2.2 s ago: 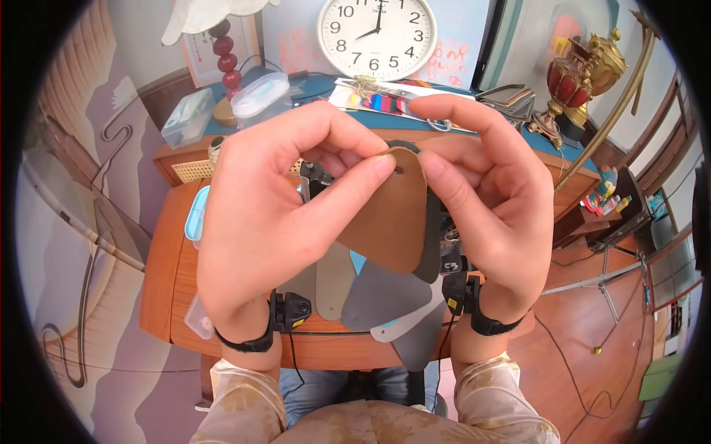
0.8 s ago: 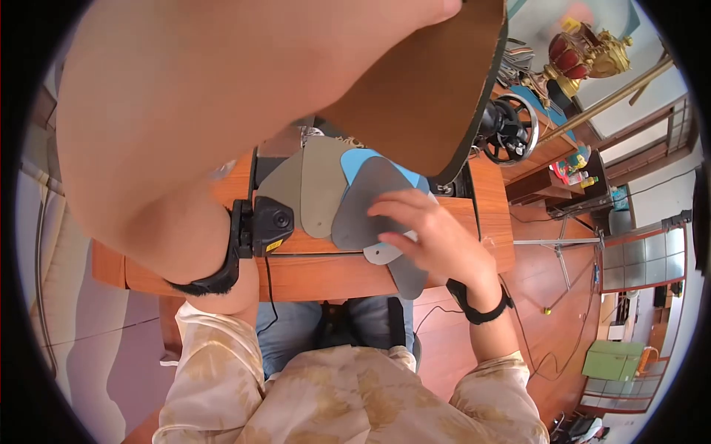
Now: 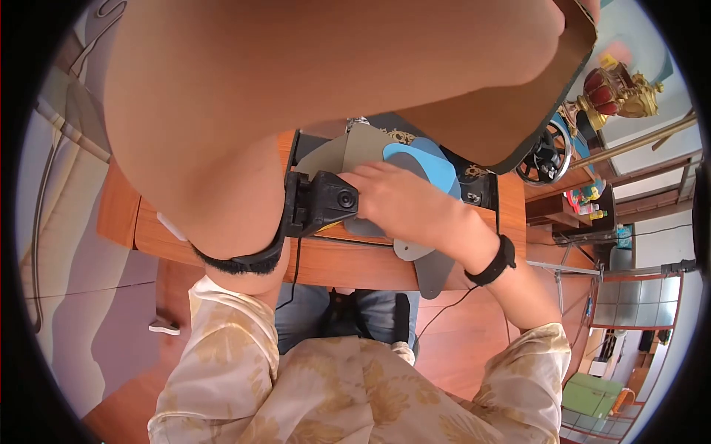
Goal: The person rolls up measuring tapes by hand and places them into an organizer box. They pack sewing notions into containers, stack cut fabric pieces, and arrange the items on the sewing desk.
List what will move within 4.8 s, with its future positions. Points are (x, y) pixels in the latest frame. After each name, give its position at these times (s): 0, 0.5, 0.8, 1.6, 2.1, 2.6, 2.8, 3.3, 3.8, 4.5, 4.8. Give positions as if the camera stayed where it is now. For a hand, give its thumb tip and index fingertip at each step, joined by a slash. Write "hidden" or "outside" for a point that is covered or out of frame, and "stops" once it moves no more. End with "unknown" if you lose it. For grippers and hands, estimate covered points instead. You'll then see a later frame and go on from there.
stack of swatches with brown top: (494, 111) (499, 69) (563, 36) (574, 104) (581, 78) (591, 111) (591, 102) (585, 116) (512, 85) (479, 78) (455, 82)
slate gray swatch: (367, 224) (388, 214) (497, 120) (547, 120) hidden hidden hidden hidden hidden hidden hidden
olive swatch: (367, 150) (388, 134) (512, 144) (586, 149) (584, 96) (587, 129) (587, 126) hidden hidden hidden hidden
light blue swatch: (428, 169) (428, 169) (428, 169) (428, 169) (428, 169) (428, 169) (428, 169) (428, 169) (428, 169) (419, 179) (415, 192)
left hand: (429, 19)/outside (446, 6)/outside unknown
right hand: (370, 209)/(355, 205) (384, 194)/(374, 180) (512, 89)/(514, 67) (603, 88)/(594, 65) (621, 87)/(605, 65) (623, 98)/(606, 68) (620, 98)/(603, 60) (629, 90)/(623, 60) (465, 186)/(455, 162) (418, 206)/(412, 196) (423, 233)/(418, 226)

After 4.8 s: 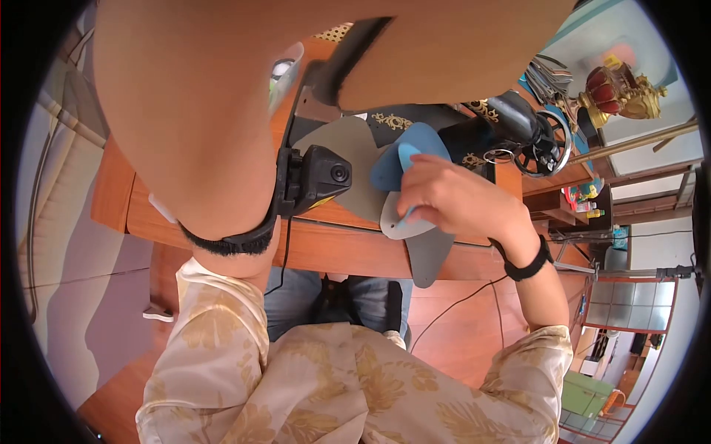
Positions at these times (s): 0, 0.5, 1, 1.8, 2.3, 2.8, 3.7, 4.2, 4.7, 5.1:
stack of swatches with brown top: (450, 55) (461, 63) (454, 57) (456, 61) (484, 57) (576, 99) (588, 106) (592, 104) (602, 108) (603, 109)
light blue swatch: (409, 172) (409, 175) (410, 178) (420, 207) (442, 206) (490, 192) (608, 155) (619, 160) (613, 154) hidden
dark blue swatch: (400, 161) (406, 148) (412, 148) (436, 161) (525, 129) (650, 94) (658, 126) (668, 113) (666, 146) (661, 146)
light gray swatch: (403, 216) (403, 216) (403, 216) (397, 216) (441, 228) hidden hidden hidden hidden hidden
left hand: (392, 23)/(392, 1) (392, 17)/outside (385, 17)/outside (407, 14)/outside outside (599, 61)/(603, 31) (583, 54)/(587, 25) (575, 50)/(594, 32) (579, 55)/(599, 37) (589, 55)/(602, 30)
right hand: (417, 219)/(412, 211) (395, 178)/(388, 172) (398, 182)/(389, 174) (414, 231)/(404, 219) (444, 190)/(443, 176) (602, 73)/(599, 43) (611, 83)/(604, 59) (635, 88)/(628, 71) (631, 94)/(620, 73) (624, 96)/(617, 71)

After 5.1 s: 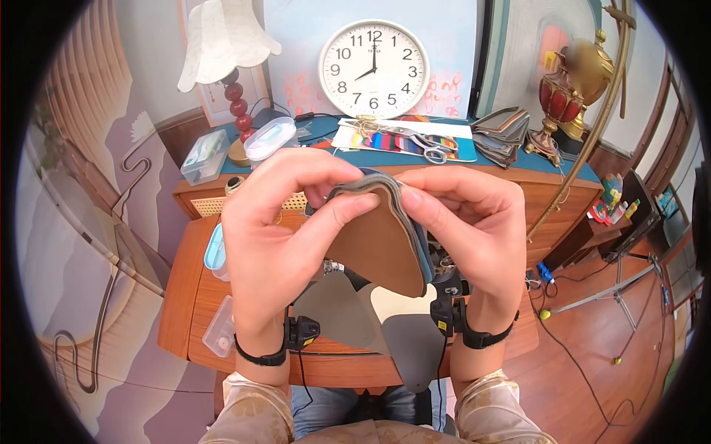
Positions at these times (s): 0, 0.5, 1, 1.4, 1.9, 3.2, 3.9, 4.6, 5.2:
stack of swatches with brown top: (380, 239) (369, 249) (380, 241) (376, 233) (366, 253) (308, 268) (308, 263) (261, 276) (323, 295)
light gray swatch: hidden (408, 200) (412, 219) hidden hidden hidden hidden hidden hidden
dark gray swatch: (413, 347) (413, 347) (413, 347) (413, 347) (413, 347) (394, 317) (404, 308) (394, 266) (396, 281)
cream swatch: (398, 304) (398, 304) (398, 304) (398, 304) (398, 304) (393, 325) (395, 301) (409, 203) (420, 202)
left hand: (355, 201)/(347, 170) (346, 222)/(344, 194) (361, 211)/(356, 184) (363, 192)/(353, 162) (364, 201)/(361, 179) (243, 254)/(243, 235) (239, 259)/(239, 239) (235, 241)/(232, 210) (324, 258)/(320, 235)
right hand: (409, 199)/(397, 179) (436, 173)/(427, 157) (413, 194)/(397, 177) (405, 192)/(389, 171) (385, 205)/(386, 155) (411, 300)/(405, 281) (404, 337)/(394, 336) (388, 247)/(390, 231) (381, 249)/(368, 222)

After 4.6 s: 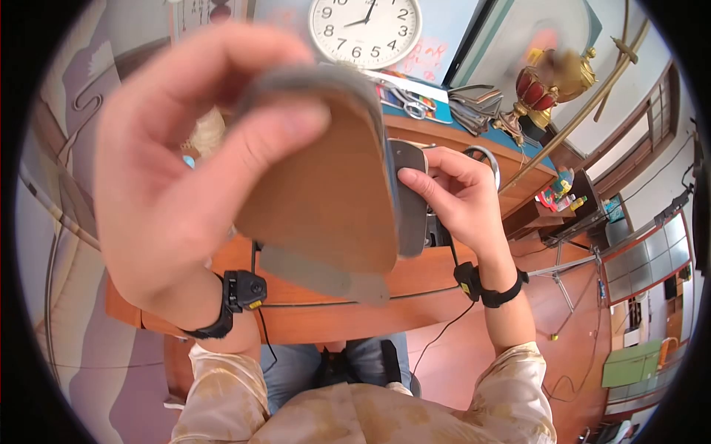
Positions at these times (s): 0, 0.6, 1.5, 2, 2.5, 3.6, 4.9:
stack of swatches with brown top: (328, 178) (393, 211) (391, 213) (396, 211) (404, 211) (348, 175) (344, 197)
dark gray swatch: (409, 200) (469, 203) (483, 178) (486, 177) (491, 178) hidden hidden
cream swatch: (409, 144) (451, 138) hidden hidden hidden hidden hidden
olive swatch: (370, 286) (370, 286) (370, 286) (370, 286) (370, 286) (370, 286) (361, 261)
olive swatch: (311, 272) (311, 272) (311, 272) (311, 272) (311, 272) (311, 272) (338, 268)
left hand: (295, 124)/(302, 79) (396, 165)/(404, 136) (395, 171)/(403, 137) (395, 167)/(407, 132) (403, 170)/(413, 134) (351, 94)/(357, 77) (395, 171)/(400, 126)
right hand: (406, 179)/(405, 164) (442, 168)/(428, 139) (463, 159)/(444, 129) (466, 159)/(448, 125) (470, 157)/(445, 126) (369, 254)/(371, 235) (387, 288)/(386, 248)

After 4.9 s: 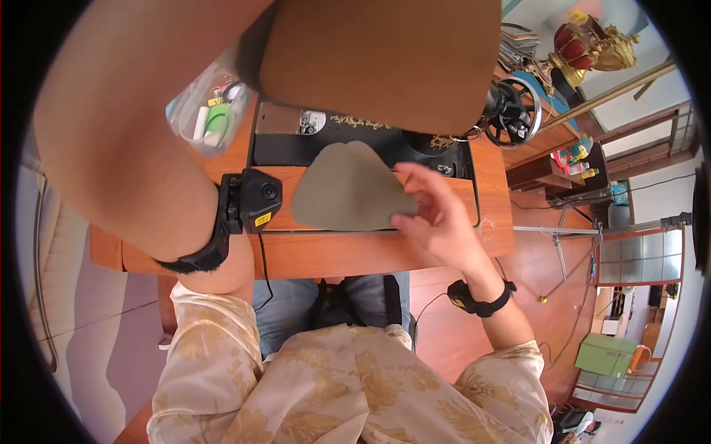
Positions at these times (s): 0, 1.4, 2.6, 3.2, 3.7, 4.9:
stack of swatches with brown top: (383, 55) (404, 76) (423, 40) (436, 7) (462, 1) (405, 159)
left hand: (504, 13)/outside outside outside unknown
right hand: (400, 221)/(404, 170) outside unknown

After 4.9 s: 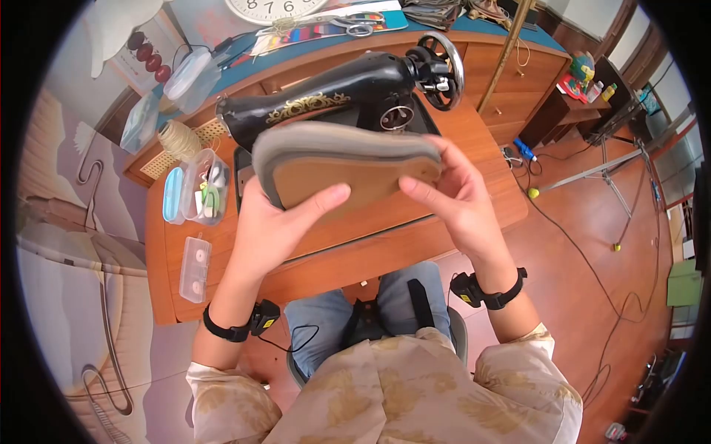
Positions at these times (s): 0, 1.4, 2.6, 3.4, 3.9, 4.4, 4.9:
stack of swatches with brown top: (344, 166) (348, 220) (371, 234) (422, 193) (424, 214) stops
small clear plastic case: (194, 270) (194, 270) (194, 270) (194, 270) (194, 270) (242, 245) (361, 182)
left hand: (343, 190)/(331, 158) (359, 239)/(342, 195) (358, 236)/(361, 202) (392, 230)/(396, 208) (214, 273)/(185, 247) (236, 276)/(220, 243) (369, 214)/(342, 194)
right hand: (411, 180)/(415, 135) (375, 226)/(370, 200) (409, 217)/(397, 191) (440, 182)/(429, 139) (465, 178)/(467, 159) (463, 177)/(464, 163) (467, 179)/(467, 168)

